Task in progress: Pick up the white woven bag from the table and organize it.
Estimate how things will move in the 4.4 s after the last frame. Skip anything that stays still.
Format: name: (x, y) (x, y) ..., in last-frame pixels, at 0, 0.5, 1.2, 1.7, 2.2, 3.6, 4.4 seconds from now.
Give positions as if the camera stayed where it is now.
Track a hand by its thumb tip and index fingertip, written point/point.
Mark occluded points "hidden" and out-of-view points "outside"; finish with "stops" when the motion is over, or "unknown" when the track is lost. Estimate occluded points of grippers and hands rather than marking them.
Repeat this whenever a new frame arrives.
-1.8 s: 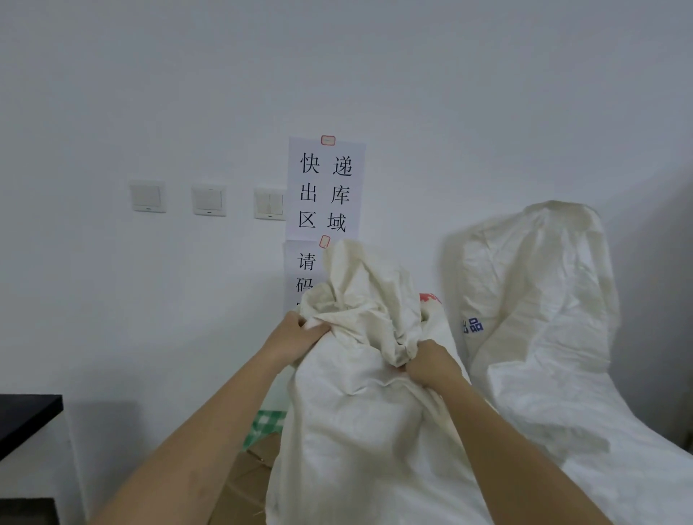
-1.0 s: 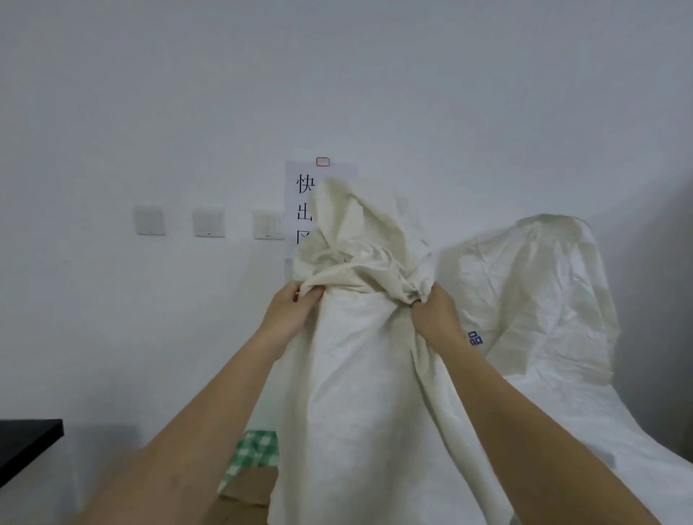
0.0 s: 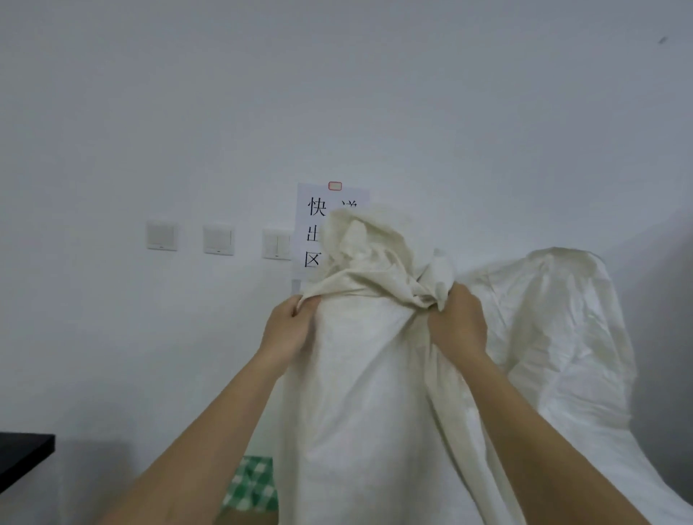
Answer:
white woven bag with frayed edge and red-green print: (370, 392) (367, 399) (362, 433) (375, 488) (374, 492) (416, 501) (416, 422)
left hand: (316, 296)/(314, 315) (312, 298)/(319, 314) (310, 335)/(317, 346) (323, 374)/(325, 384) (346, 408)/(337, 416) (366, 423)/(353, 437) (354, 310)/(355, 323)
right hand: (440, 311)/(439, 307) (425, 310)/(428, 302) (370, 360)/(385, 318) (376, 426)/(396, 375) (381, 429)/(411, 384) (434, 456)/(448, 410) (461, 333)/(460, 330)

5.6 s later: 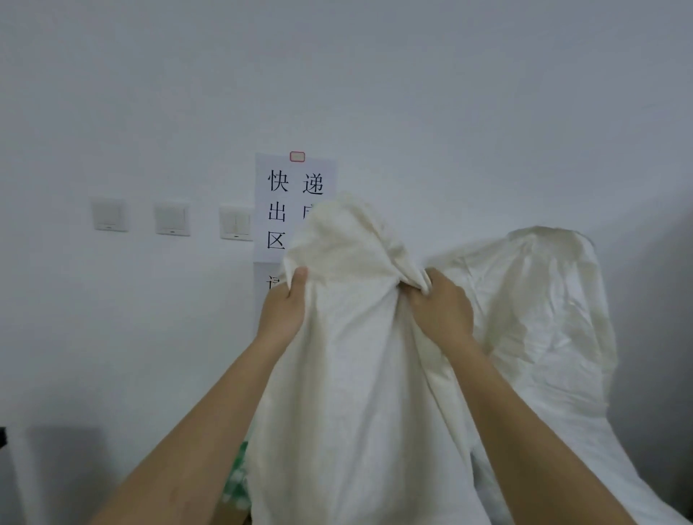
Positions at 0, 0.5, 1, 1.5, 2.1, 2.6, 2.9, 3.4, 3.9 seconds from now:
white woven bag with frayed edge and red-green print: (357, 384) (361, 418) (371, 424) (385, 430) (385, 430) (387, 430) (390, 437) (373, 442) (353, 428)
left hand: (304, 268)/(298, 301) (315, 313)/(319, 337) (295, 386)/(296, 371) (306, 439)/(311, 441) (302, 457)/(307, 457) outside/(297, 517) (302, 469)/(280, 440) (309, 343)/(299, 333) (322, 352)/(323, 361)
right hand: (411, 288)/(416, 295) (409, 341)/(424, 334) (334, 463)/(338, 412) (323, 474)/(329, 448) (330, 506)/(327, 486) (332, 503)/(324, 490) (329, 512)/(335, 520) (371, 355)/(419, 307) (356, 366)/(398, 346)

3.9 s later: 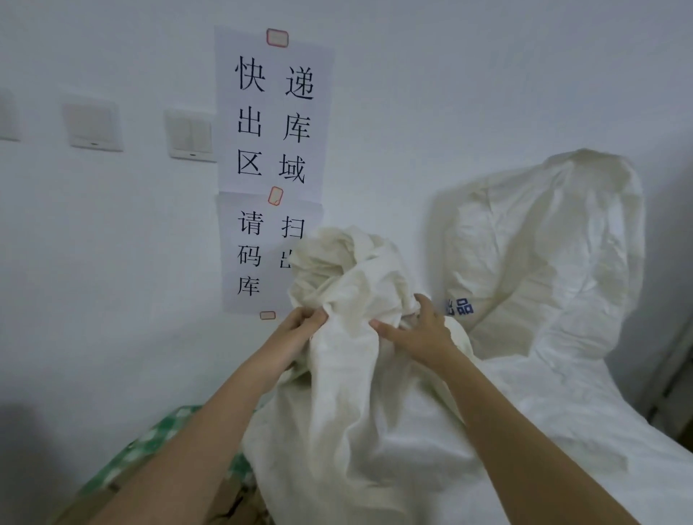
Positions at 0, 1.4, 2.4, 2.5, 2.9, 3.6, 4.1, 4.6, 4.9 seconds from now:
white woven bag with frayed edge and red-green print: (370, 395) (384, 413) (444, 303) (440, 326) (474, 328) (444, 454) (411, 478) (418, 495) (430, 496)
left hand: (330, 304)/(328, 315) (346, 374)/(326, 348) (318, 54)/(334, 14) (289, 57)/(317, 12) outside (371, 216)/(360, 257) (357, 310)/(331, 338) (351, 384)/(237, 343) (351, 346)/(272, 367)
right hand: (370, 320)/(414, 296) (413, 347)/(414, 339) (523, 203)/(518, 178) (497, 256)/(483, 230) (530, 280)/(685, 72) (461, 301)/(454, 246) (408, 398)/(422, 380) (430, 362)/(450, 371) (443, 405)/(427, 365)

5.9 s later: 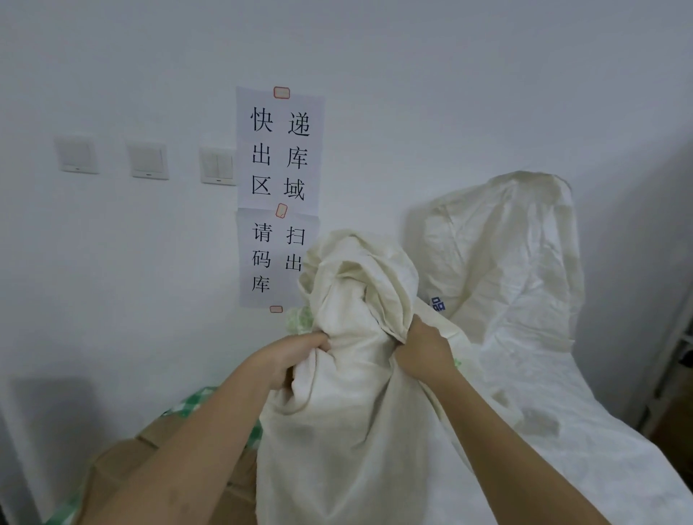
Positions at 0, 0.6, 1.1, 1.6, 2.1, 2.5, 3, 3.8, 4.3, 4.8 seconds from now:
white woven bag with frayed edge and red-green print: (366, 395) (356, 297) (341, 273) (337, 230) (319, 233) (318, 262) (332, 297) (317, 302) (327, 301) (336, 294)
left hand: (334, 348)/(330, 358) (330, 215)/(325, 220) (304, 126)/(279, 162) (267, 98)/(267, 103) (213, 99)/(215, 114) (193, 62)/(185, 85) (323, 163)/(283, 163) (273, 159)/(289, 179) (292, 187)/(257, 201) (260, 178)/(255, 179)
right hand: (405, 346)/(407, 337) (391, 223)/(397, 212) (376, 205)/(390, 196) (406, 142)/(411, 145) (379, 141)/(424, 83) (378, 179)/(390, 197) (386, 183)/(392, 193) (335, 256)/(352, 258) (382, 219)/(386, 233) (398, 183)/(404, 186)

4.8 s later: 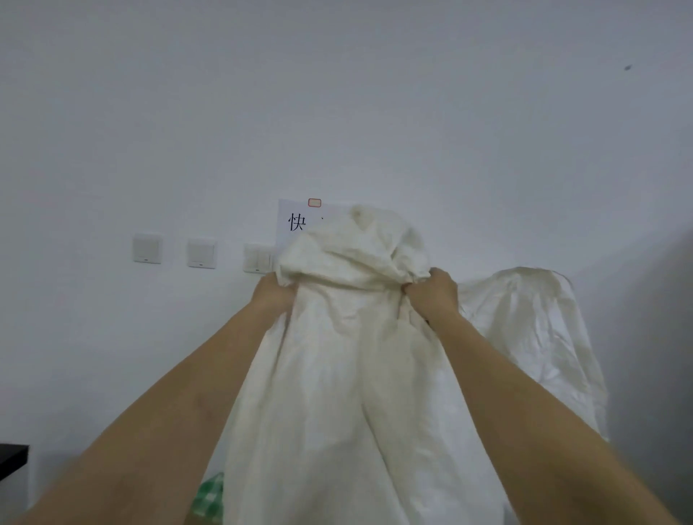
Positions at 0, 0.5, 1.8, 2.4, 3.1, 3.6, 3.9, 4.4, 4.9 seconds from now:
white woven bag with frayed edge and red-green print: (355, 379) (353, 390) (362, 507) (351, 387) (344, 360) (341, 402) (335, 427) (351, 466) (340, 481)
left hand: (296, 278)/(291, 277) (283, 297)/(269, 286) (308, 455)/(282, 377) (293, 291)/(292, 266) (284, 256)/(285, 257) (287, 283)/(277, 274) (312, 329)/(291, 310) (358, 383)/(329, 335) (324, 367)/(316, 358)
right hand: (408, 283)/(413, 285) (379, 303)/(399, 309) (404, 414)/(410, 398) (422, 284)/(432, 269) (409, 252)/(421, 232) (385, 282)/(406, 269) (364, 366)/(389, 310) (375, 408)/(354, 368) (350, 445)/(384, 359)

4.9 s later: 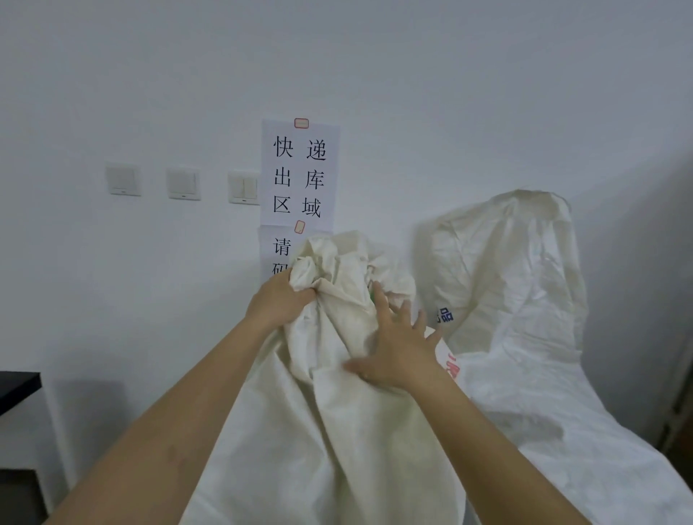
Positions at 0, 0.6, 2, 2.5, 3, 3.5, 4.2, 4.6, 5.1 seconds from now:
white woven bag with frayed edge and red-green print: (336, 390) (331, 404) (333, 343) (332, 380) (335, 390) (342, 363) (338, 338) (338, 366) (343, 378)
left hand: (317, 290)/(309, 283) (308, 374)/(290, 298) (285, 234)/(278, 238) (289, 276)/(261, 260) (309, 339)/(265, 293) (291, 276)/(292, 270) (274, 229)/(276, 232) (279, 272)/(283, 285) (310, 292)/(317, 293)
right hand: (345, 359)/(378, 281) (388, 337)/(400, 307) (382, 235)/(399, 237) (361, 344)/(376, 286) (347, 350)/(395, 285) (371, 265)/(366, 263) (372, 225)/(373, 228) (340, 289)/(366, 254) (328, 337)/(359, 290)

